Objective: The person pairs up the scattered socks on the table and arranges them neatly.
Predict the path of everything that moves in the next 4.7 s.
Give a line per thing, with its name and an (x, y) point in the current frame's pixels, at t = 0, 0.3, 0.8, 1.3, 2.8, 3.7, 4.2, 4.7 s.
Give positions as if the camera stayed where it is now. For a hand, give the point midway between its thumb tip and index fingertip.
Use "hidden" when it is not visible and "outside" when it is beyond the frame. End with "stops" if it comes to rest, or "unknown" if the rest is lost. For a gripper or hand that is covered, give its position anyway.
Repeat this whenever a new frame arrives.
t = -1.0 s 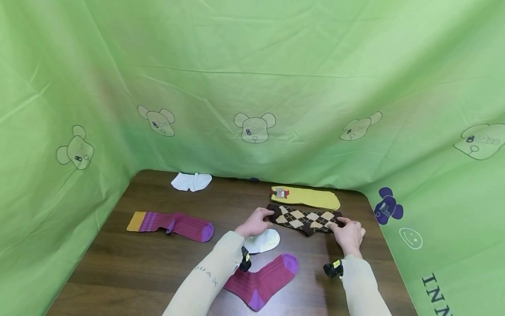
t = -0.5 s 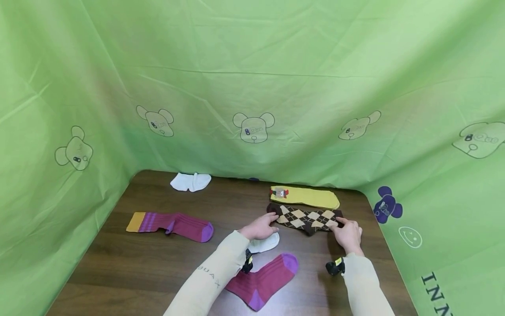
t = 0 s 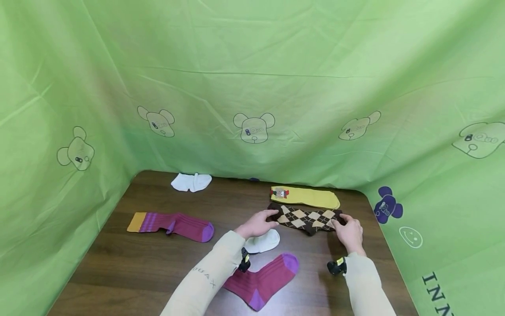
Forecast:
left hand: (284, 219) (278, 212) (270, 208) (265, 209) (255, 219) (251, 241) (246, 241) (244, 240)
right hand: (345, 220) (345, 215) (341, 209) (336, 206) (308, 209) (289, 221) (279, 234) (277, 238)

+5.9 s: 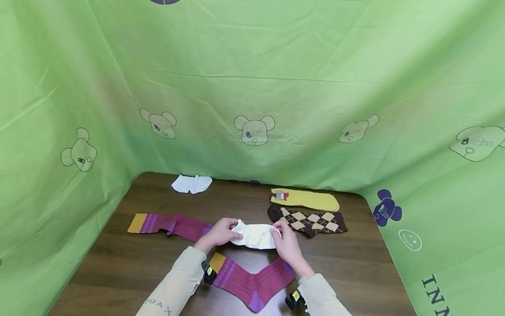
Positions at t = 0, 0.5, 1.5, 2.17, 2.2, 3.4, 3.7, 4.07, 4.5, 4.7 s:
white ankle sock: (256, 235) (257, 234) (263, 226) (269, 226) (270, 226) (295, 229) (300, 230) (304, 234) (305, 239) (305, 241)
left hand: (247, 235) (250, 228) (248, 223) (254, 223) (255, 223) (277, 229) (281, 231) (284, 236) (286, 242) (287, 244)
right hand: (277, 231) (277, 228) (292, 224) (297, 220) (298, 220) (328, 221) (332, 222) (335, 226) (336, 234) (335, 237)

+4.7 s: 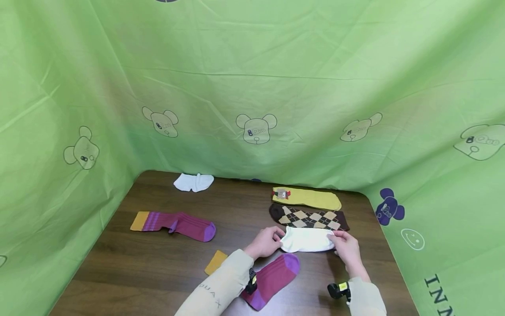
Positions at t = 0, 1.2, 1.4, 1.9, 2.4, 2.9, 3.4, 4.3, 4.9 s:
left hand: (289, 243) (290, 246) (290, 243) (282, 231) (272, 223) (267, 218) (253, 208) (228, 199) (213, 191)
right hand: (337, 236) (343, 243) (345, 241) (345, 233) (337, 224) (330, 218) (321, 210) (296, 208) (280, 198)

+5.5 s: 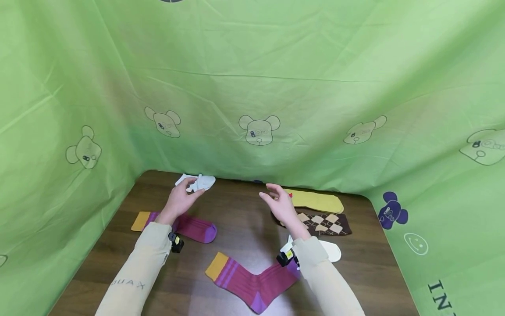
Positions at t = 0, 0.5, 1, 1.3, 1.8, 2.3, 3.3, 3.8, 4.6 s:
white ankle sock: (197, 182) (197, 182) (197, 182) (196, 182) (197, 182) (207, 190) (212, 199) (213, 199) (218, 204)
left hand: (203, 184) (200, 180) (197, 187) (199, 194) (202, 199) (210, 206) (202, 192) (198, 195) (210, 202)
right hand: (269, 189) (259, 185) (257, 188) (258, 190) (261, 192) (257, 191) (239, 197) (237, 201) (238, 204)

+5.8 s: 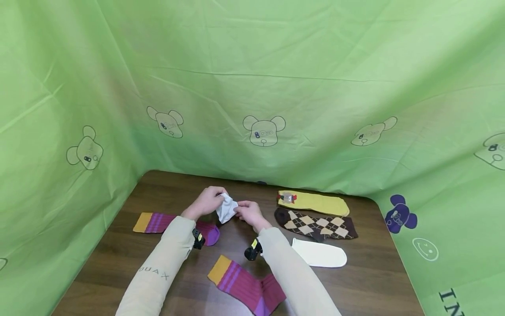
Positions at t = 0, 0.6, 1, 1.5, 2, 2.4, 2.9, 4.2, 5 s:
white ankle sock: (226, 208) (232, 208) (237, 208) (242, 207) (248, 208) (259, 208) (268, 211) (301, 223) (316, 238)
left hand: (229, 200) (229, 201) (229, 201) (229, 202) (235, 200) (241, 201) (252, 204) (280, 217) (295, 233)
right hand: (239, 209) (249, 203) (257, 201) (265, 200) (272, 201) (287, 201) (301, 203) (336, 214) (351, 232)

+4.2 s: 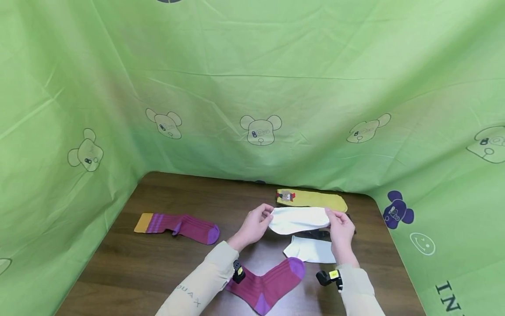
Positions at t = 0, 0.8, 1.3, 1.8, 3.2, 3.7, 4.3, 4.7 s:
white ankle sock: (299, 219) (314, 234) (316, 246) stops
left hand: (279, 215) (293, 230) (295, 242) (294, 248) (292, 236) (283, 223) (263, 212) (257, 212)
right hand: (334, 211) (349, 228) (348, 240) (344, 248) (351, 243) (348, 231) (338, 222) (332, 221)

